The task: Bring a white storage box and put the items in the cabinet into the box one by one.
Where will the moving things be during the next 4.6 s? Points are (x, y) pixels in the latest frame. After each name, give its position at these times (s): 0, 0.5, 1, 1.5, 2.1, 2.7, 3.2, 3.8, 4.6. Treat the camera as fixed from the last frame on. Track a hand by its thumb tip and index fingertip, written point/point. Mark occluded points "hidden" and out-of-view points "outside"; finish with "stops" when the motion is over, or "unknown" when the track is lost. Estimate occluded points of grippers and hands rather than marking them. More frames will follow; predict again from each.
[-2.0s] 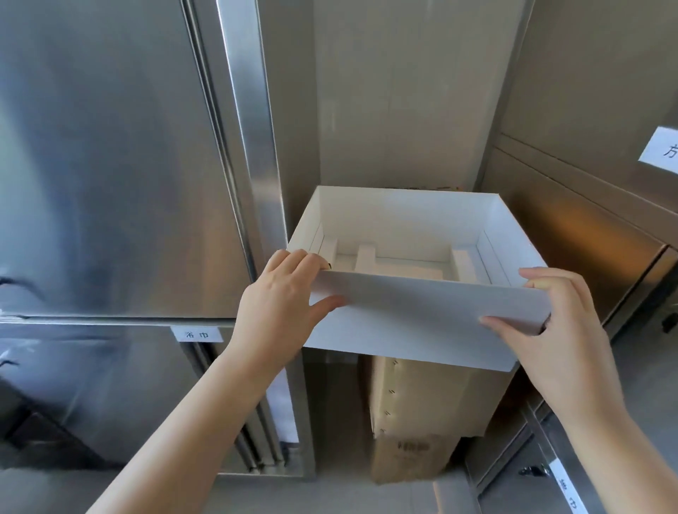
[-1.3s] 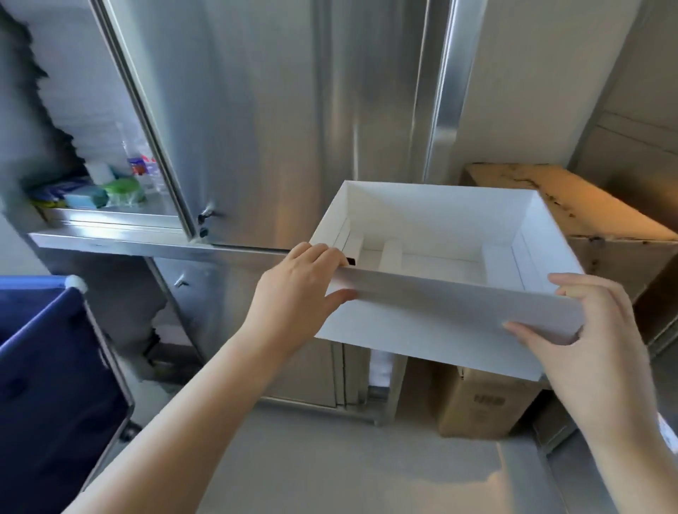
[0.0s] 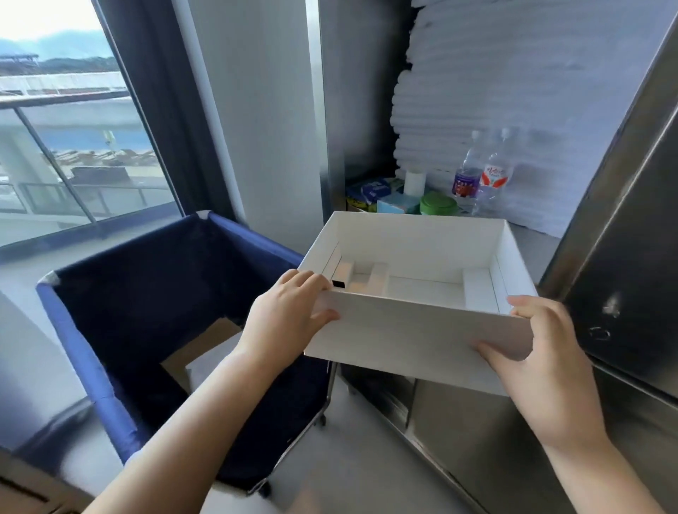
white cardboard storage box: (413, 295) (401, 263) (398, 257) (391, 250) (409, 262) (414, 271) (397, 258) (392, 244) (377, 228)
left hand: (338, 314)/(327, 293) (345, 264)/(340, 249) (351, 258)/(348, 246) (354, 249)/(350, 238) (372, 223)/(383, 204) (401, 218)/(413, 187) (385, 202)/(399, 182) (376, 195)/(397, 184) (357, 189)/(375, 182)
right hand: (472, 348)/(507, 308) (440, 312)/(468, 290) (432, 308)/(451, 295) (428, 245)/(469, 228) (470, 244)/(495, 220) (481, 238)/(488, 214) (451, 228)/(460, 213) (438, 212)/(433, 210) (372, 197)/(364, 183)

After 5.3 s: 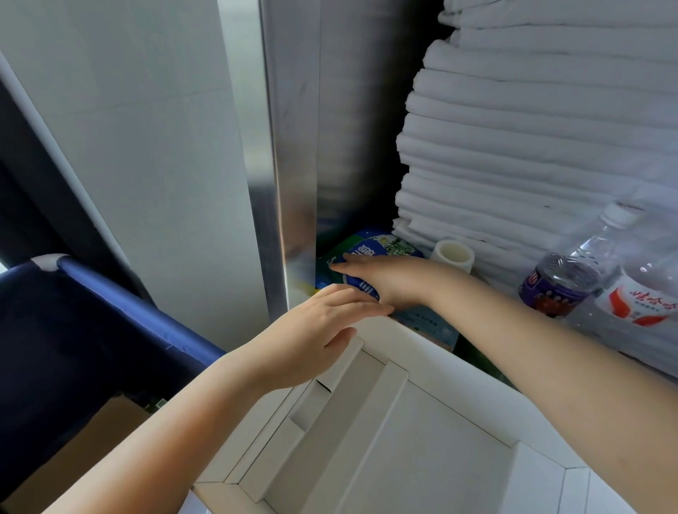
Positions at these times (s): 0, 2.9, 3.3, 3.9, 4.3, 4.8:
white cardboard storage box: (413, 445) (418, 460) (422, 465) (421, 462) (407, 453) (390, 423)
blue and green wet wipes pack: (366, 260) outside (415, 503) (409, 510) (440, 449) (440, 449)
green and yellow banana chips bag: (334, 305) (334, 305) (334, 305) (334, 305) (334, 305) (374, 274)
left hand: (350, 321)/(389, 302) (363, 316)/(398, 292) (364, 317)/(398, 290) (366, 319)/(398, 290) (368, 321)/(397, 293) (386, 277)/(361, 239)
right hand: (363, 312)/(328, 258) outside outside/(391, 508) outside/(366, 458) (419, 447)/(392, 415) (434, 292)/(424, 258)

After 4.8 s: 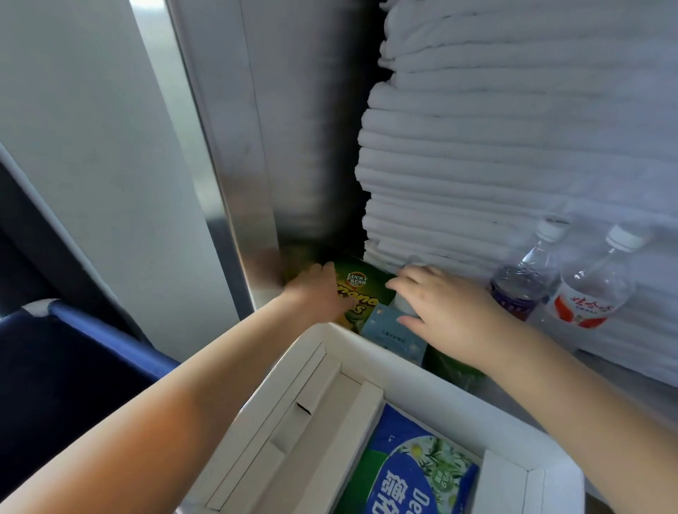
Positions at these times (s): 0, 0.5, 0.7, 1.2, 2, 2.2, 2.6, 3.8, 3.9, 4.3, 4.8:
green and yellow banana chips bag: (350, 295) (351, 294) (351, 293) (351, 294) (352, 288) (345, 273) (334, 238) (373, 443) (372, 451) (390, 507) outside
left hand: (356, 299)/(332, 264) (364, 325)/(327, 268) (364, 323)/(328, 267) (366, 322)/(328, 267) (364, 314)/(329, 260) (356, 305)/(332, 243) (333, 273)/(336, 202) (383, 513)/(366, 384) outside/(364, 385) outside/(374, 420) outside/(388, 452)
right hand: (393, 312)/(384, 280) (385, 320)/(378, 289) (389, 345)/(378, 315) (391, 347)/(379, 311) (394, 346)/(389, 313) (407, 343)/(385, 308) (402, 344)/(385, 309) (416, 443)/(383, 423) (409, 472)/(376, 450) (431, 492)/(387, 459) (423, 473)/(385, 437)

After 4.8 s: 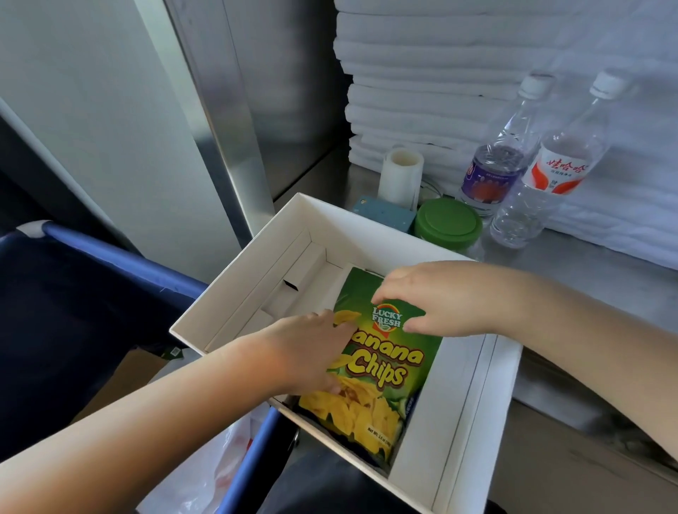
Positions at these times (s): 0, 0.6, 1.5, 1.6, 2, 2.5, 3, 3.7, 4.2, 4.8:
white cardboard storage box: (358, 341) (358, 341) (358, 341) (358, 341) (358, 341) (358, 341) (358, 341) (419, 372) (416, 365) (424, 357)
green and yellow banana chips bag: (371, 362) (375, 366) (375, 376) (374, 375) (374, 374) (369, 373) (366, 369) (437, 391) stops
left hand: (348, 383)/(365, 313) (352, 389)/(343, 323) (349, 399)/(343, 336) (349, 394)/(343, 336) (347, 392)/(349, 340) (374, 418)/(409, 346) (380, 424)/(420, 358) (415, 275)/(447, 246) (391, 257)/(416, 216) (387, 255)/(416, 219)
right hand: (393, 319)/(361, 296) (372, 310)/(334, 293) (374, 323)/(342, 302) (374, 319)/(342, 294) (391, 337)/(347, 297) (404, 335)/(373, 298) (442, 310)/(398, 289) (504, 341)/(461, 317) (483, 341)/(454, 316) (465, 264)/(456, 263)

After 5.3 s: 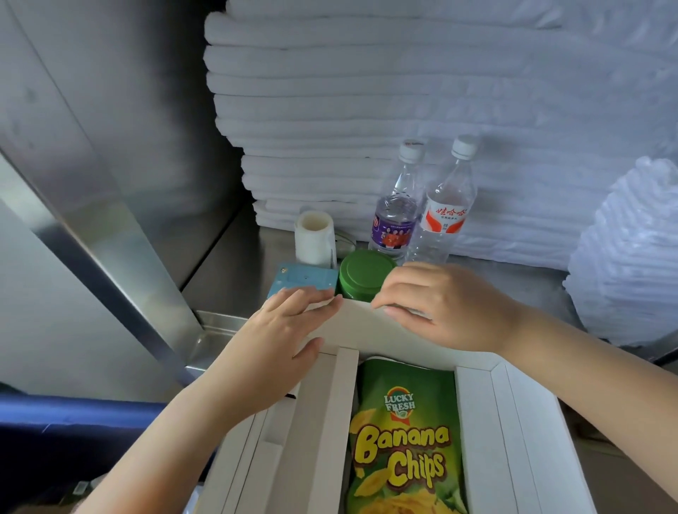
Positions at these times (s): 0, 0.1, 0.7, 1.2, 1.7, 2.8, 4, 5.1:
white cardboard storage box: (387, 419) (390, 412) (405, 426) stops
white roll: (315, 238) (315, 238) (319, 242) (314, 248) (260, 250) (254, 236) stops
small blue bottle: hidden hidden hidden hidden (307, 230) (311, 240) (304, 257) (293, 476)
pale green oval case: (344, 246) (344, 246) (344, 246) (344, 246) (344, 246) (325, 238) (331, 230) (332, 365)
left hand: (325, 331)/(345, 286) (325, 328)/(345, 285) (327, 241)/(341, 219) (327, 232)/(324, 205) (277, 232)/(278, 199) (305, 222)/(311, 214) (294, 236)/(308, 218) (317, 425)/(315, 407)
right hand: (386, 304)/(376, 303) (387, 296)/(376, 295) (366, 286)/(345, 268) (368, 276)/(344, 260) (367, 278)/(342, 259) (334, 250)/(333, 241) (349, 253)/(336, 209) (357, 378)/(322, 347)

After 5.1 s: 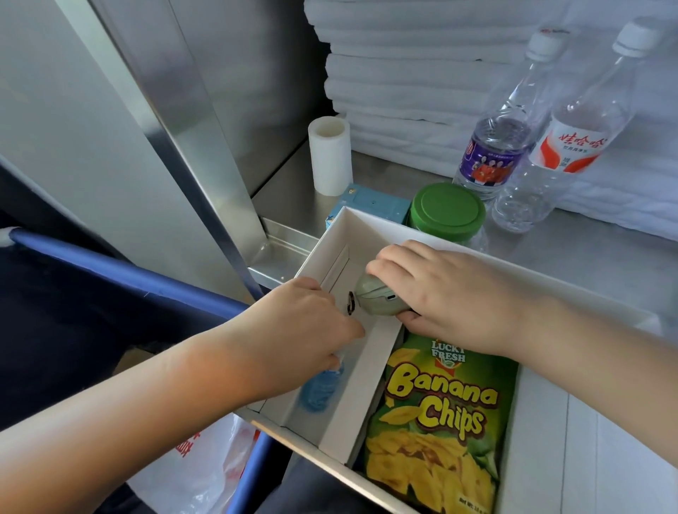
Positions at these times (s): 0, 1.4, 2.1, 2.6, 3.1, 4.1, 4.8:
small blue bottle: (322, 384) (317, 400) stops
pale green oval case: (381, 295) (392, 314) (370, 315) (359, 327) (359, 322) (363, 314) (360, 321)
left hand: (354, 347)/(356, 330) (391, 315)/(361, 314) (345, 333)/(336, 335) unknown
right hand: (406, 314)/(375, 275) (420, 316)/(386, 293) (391, 301)/(359, 296) (376, 306)/(344, 302) (388, 299)/(351, 294) (380, 296)/(353, 291) (374, 299)/(345, 295)

